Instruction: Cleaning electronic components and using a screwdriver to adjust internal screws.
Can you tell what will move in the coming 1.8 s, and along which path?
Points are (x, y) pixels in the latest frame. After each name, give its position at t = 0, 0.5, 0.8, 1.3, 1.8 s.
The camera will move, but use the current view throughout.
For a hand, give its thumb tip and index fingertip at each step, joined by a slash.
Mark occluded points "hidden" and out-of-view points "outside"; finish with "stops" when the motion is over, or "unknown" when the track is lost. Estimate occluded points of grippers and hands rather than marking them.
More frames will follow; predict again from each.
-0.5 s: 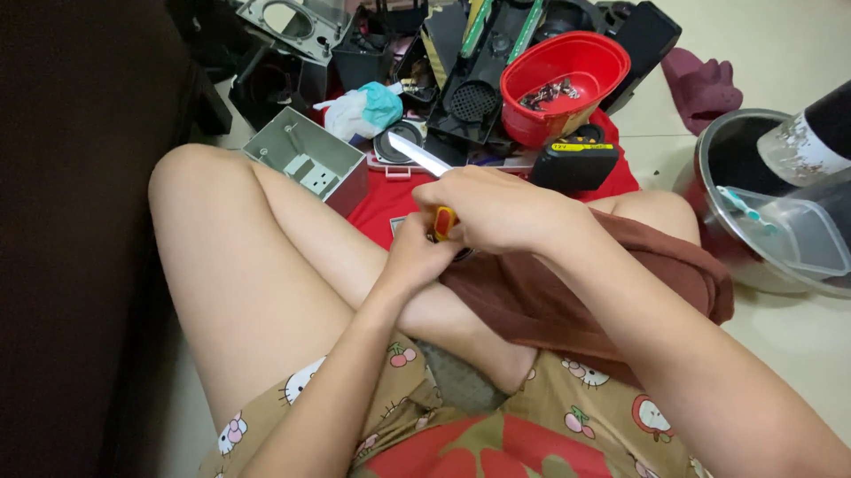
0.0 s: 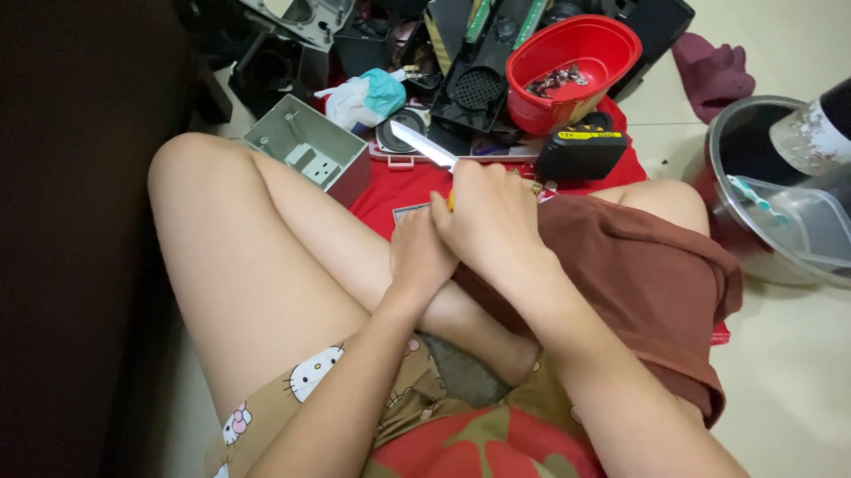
yellow and red handled screwdriver: (452, 204) (457, 230) (470, 198) (461, 217) (472, 203)
left hand: (462, 231)/(445, 227) (473, 239)/(465, 234) (483, 222)/(465, 218) (474, 226)/(470, 237) (482, 225)/(469, 231)
right hand: (437, 202)/(465, 191) (446, 240)/(454, 233) (446, 191)/(488, 200) (461, 229)/(460, 201) (456, 209)/(485, 197)

